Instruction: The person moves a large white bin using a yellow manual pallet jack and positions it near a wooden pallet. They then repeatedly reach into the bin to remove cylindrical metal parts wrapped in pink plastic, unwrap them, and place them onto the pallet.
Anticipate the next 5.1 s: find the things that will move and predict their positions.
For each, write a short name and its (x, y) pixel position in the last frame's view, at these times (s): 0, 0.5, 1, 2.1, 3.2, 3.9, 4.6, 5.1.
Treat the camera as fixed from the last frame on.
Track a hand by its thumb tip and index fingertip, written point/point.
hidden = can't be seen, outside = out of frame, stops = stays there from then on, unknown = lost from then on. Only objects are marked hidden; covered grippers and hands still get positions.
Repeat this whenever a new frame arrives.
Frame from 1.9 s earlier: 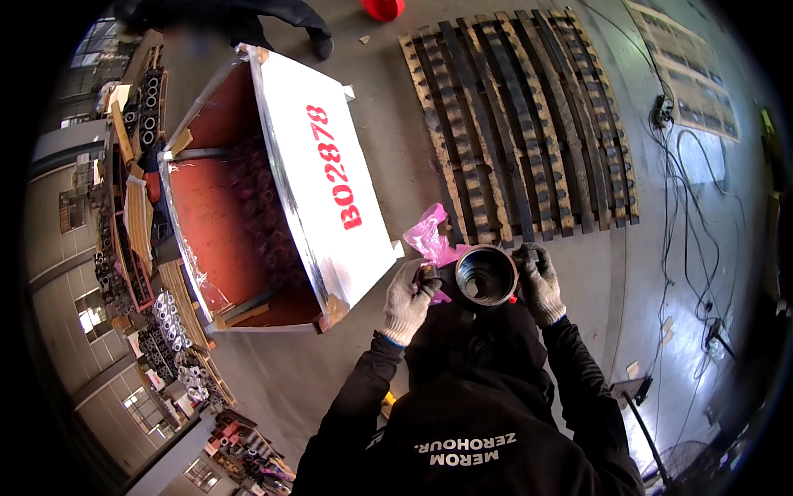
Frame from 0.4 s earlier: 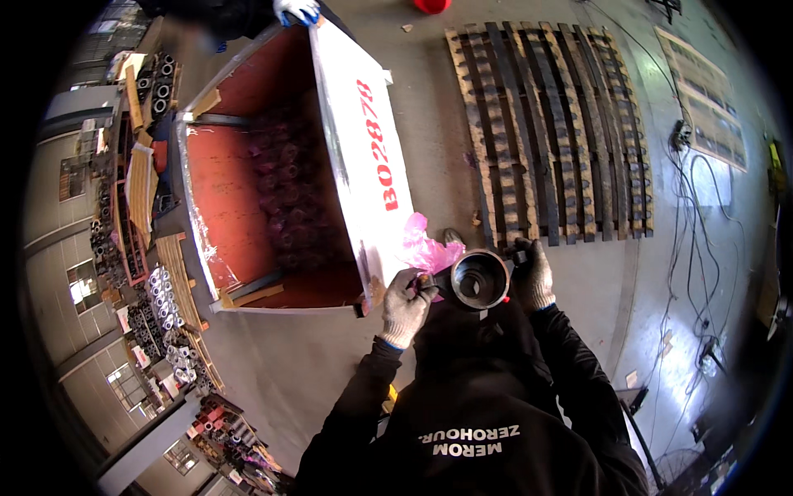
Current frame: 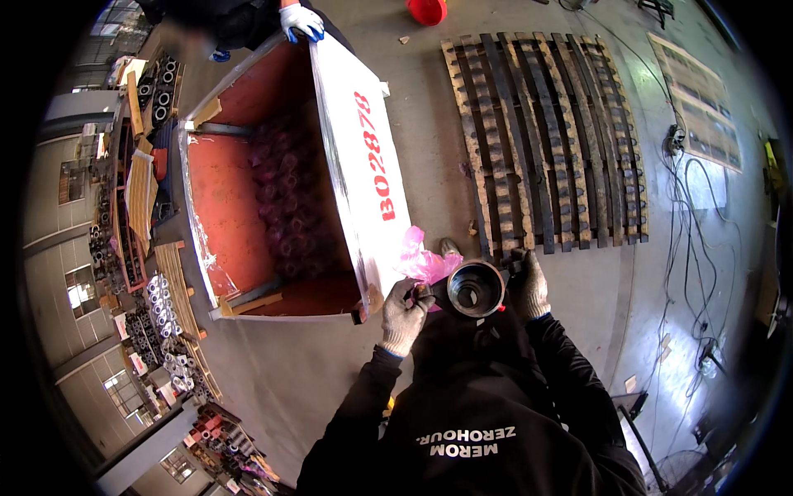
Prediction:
dark cylindrical metal part with flanges: (475, 290) (475, 290) (476, 287) (476, 292) (483, 306) (536, 271) (512, 243) (492, 253)
pink plastic bag: (425, 260) (429, 261) (426, 265) (443, 272) (451, 247) (364, 259) (332, 273) (338, 272)
left hand: (425, 300)/(419, 284) (431, 297)/(421, 282) (435, 288)/(426, 276) (435, 260)/(436, 263) (417, 239)/(425, 242) (330, 222)/(323, 227) (310, 252)/(301, 247) (311, 240)/(300, 234)
right hand: (530, 254)/(512, 251) (529, 257)/(516, 256) (518, 256)/(511, 261) (515, 314)/(507, 292) (513, 326)/(515, 307) (543, 280)/(548, 279) (502, 254)/(514, 247) (483, 272)/(494, 266)

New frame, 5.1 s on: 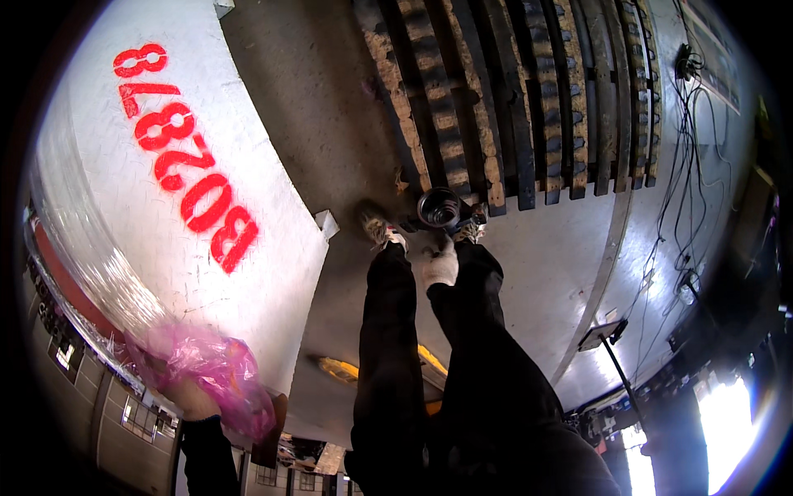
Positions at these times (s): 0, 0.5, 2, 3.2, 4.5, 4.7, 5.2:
dark cylindrical metal part with flanges: (439, 213) (458, 233) (458, 227) (442, 209) stops
pink plastic bag: (213, 370) (208, 369) (413, 293) (398, 267) (411, 264) stops
left hand: (155, 353)/(142, 342) (160, 384)/(145, 377) (460, 263)/(449, 254) (406, 203)/(409, 208) (412, 210)/(409, 212) stops
right hand: (429, 248)/(444, 233) (480, 227)/(489, 222) (480, 200)/(467, 192) (482, 202)/(484, 197) (483, 187)/(486, 184) stops

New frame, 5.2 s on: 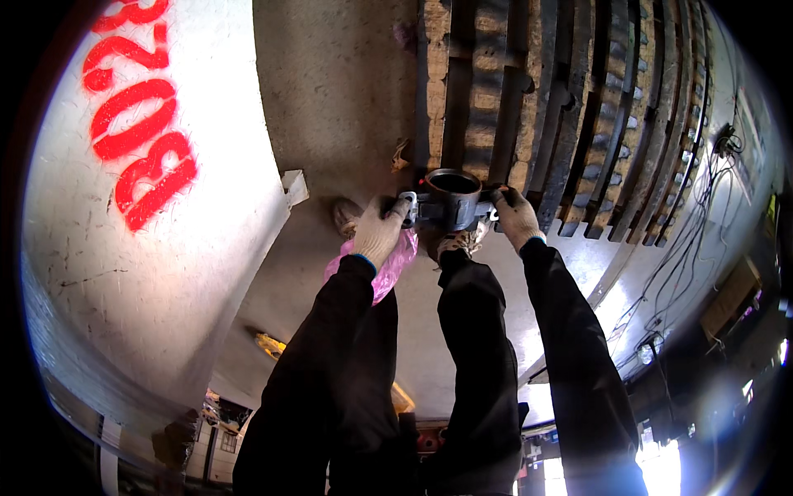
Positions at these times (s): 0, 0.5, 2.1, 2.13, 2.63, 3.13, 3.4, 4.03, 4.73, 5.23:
dark cylindrical metal part with flanges: (450, 201) (465, 209) stops
pink plastic bag: (379, 262) (366, 265) (128, 370) (121, 357) (181, 265) (155, 177) stops
left hand: (407, 200)/(396, 204) (384, 217)/(374, 214) (132, 475)/(110, 468) (122, 460)/(96, 449) (136, 343)/(127, 291) (162, 263)/(160, 243) (206, 239)/(207, 227) (196, 240)/(199, 229) (188, 250)/(190, 243) (172, 247)/(170, 234)
right hand: (495, 193)/(495, 191) (503, 223)/(516, 215) outside outside unknown

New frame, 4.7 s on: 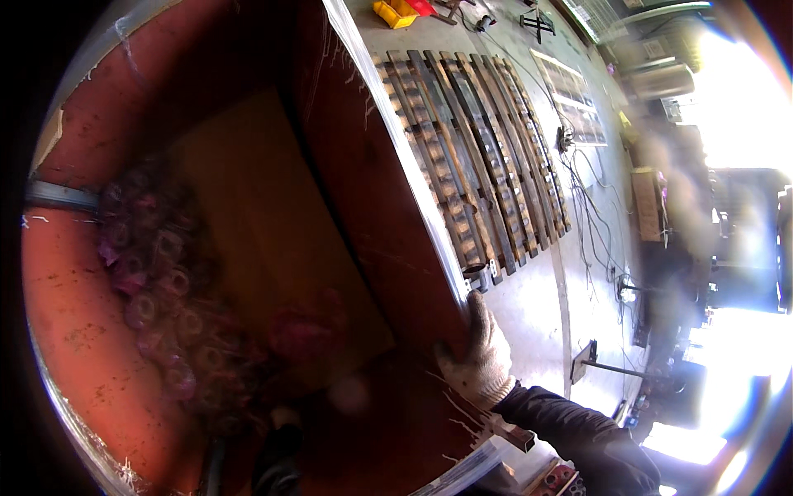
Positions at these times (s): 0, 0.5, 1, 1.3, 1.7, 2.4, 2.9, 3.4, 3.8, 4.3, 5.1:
dark cylindrical metal part with flanges: hidden hidden hidden hidden (285, 436) outside outside outside outside outside (432, 494)
pink plastic bag: hidden hidden hidden hidden (285, 434) outside outside outside (444, 491) outside outside
left hand: (295, 418)/(291, 413) (274, 424)/(263, 415) (270, 432)/(258, 427) (265, 430)/(260, 429) (286, 433)/(293, 434) outside outside outside outside outside outside
right hand: (442, 345)/(476, 295) (445, 347)/(475, 297) (441, 346)/(468, 304) (430, 355)/(456, 300) (429, 346)/(454, 289) outside/(467, 492) outside/(492, 491) (524, 446)/(529, 432) (522, 376)/(496, 378) (496, 388)/(468, 372) unknown

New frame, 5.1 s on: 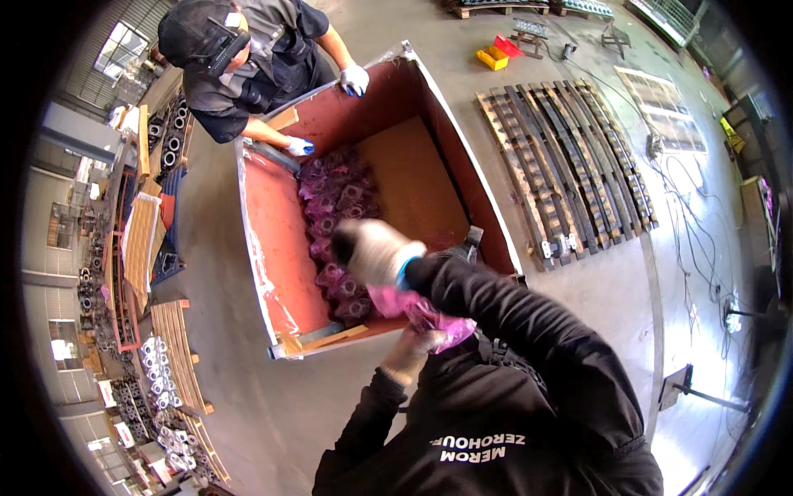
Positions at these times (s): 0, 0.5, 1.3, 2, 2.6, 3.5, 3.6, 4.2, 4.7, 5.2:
dark cylindrical metal part with flanges: (444, 275) (445, 269) (462, 306) (473, 298) (483, 291) (505, 300) (516, 303) (594, 318) (611, 291) (600, 243)
pink plastic bag: (419, 310) (398, 326) (388, 306) (462, 240) (422, 257) stops
left hand: (439, 337)/(441, 315) (417, 333)/(422, 311) (417, 334)/(425, 314) (439, 276)/(438, 264) (405, 261)/(413, 274) (456, 259)/(465, 255) (463, 255)/(478, 260) (559, 265)/(565, 291) (573, 236)/(579, 262) (585, 214)/(575, 217)
right hand: (354, 267)/(341, 256) (433, 309)/(397, 284) (503, 303)/(480, 271) (487, 342)/(480, 319) (495, 341)/(481, 327) (517, 347)/(503, 327) (526, 348)/(514, 328) (594, 349)/(587, 313) (617, 322)/(605, 298) (620, 260)/(612, 263)

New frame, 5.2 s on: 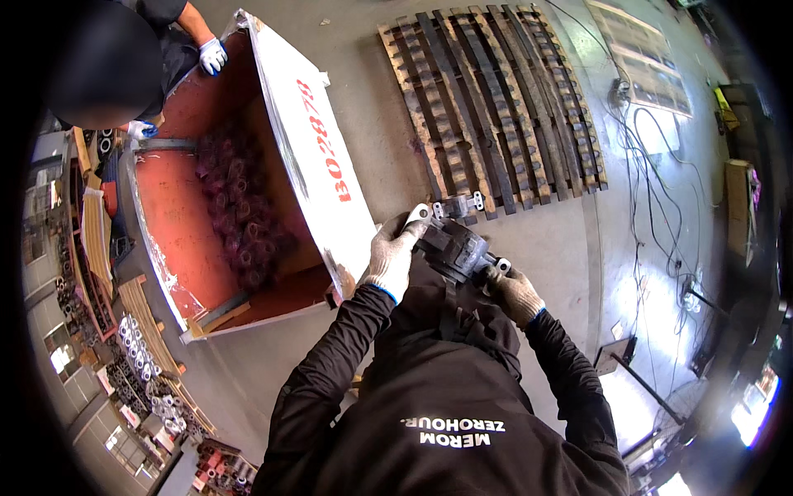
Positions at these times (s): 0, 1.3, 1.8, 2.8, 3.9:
dark cylindrical metal part with flanges: (455, 249) (458, 190) (450, 195) stops
left hand: (422, 218)/(420, 213) (434, 198)/(429, 199) (431, 199)/(423, 204) (432, 215)/(427, 217) (431, 215)/(422, 214)
right hand: (489, 269)/(483, 265) (481, 187)/(481, 180) (469, 193)/(469, 191) (476, 201)/(474, 199) (482, 205)/(482, 203)

